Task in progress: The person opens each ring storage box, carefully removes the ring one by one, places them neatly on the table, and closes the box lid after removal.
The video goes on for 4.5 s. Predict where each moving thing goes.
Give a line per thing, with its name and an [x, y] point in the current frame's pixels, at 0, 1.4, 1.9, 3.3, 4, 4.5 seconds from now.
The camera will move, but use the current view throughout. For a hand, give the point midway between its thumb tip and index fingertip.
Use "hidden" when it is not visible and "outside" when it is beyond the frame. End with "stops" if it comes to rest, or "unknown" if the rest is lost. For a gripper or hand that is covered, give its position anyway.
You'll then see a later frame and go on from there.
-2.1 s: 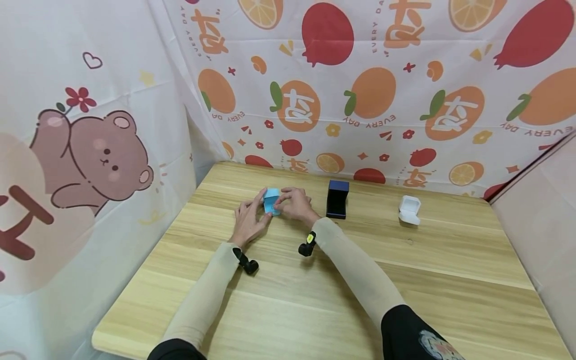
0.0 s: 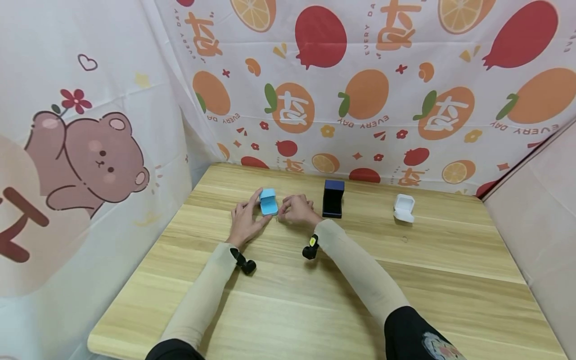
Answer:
left hand: [250, 204] [250, 204] [250, 204] [251, 204] [246, 202] [242, 192]
right hand: [264, 218] [262, 221] [260, 222] [262, 213] [267, 208] [271, 192]

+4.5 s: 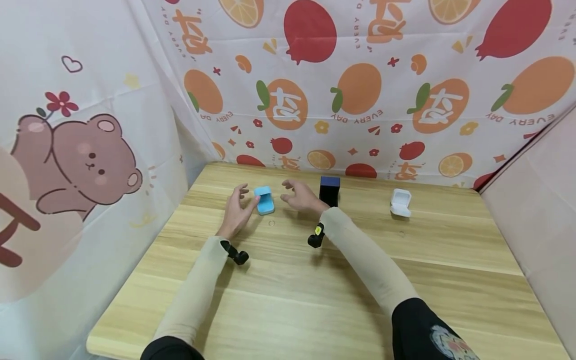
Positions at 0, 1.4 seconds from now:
left hand: [237, 191] [268, 156]
right hand: [266, 190] [317, 156]

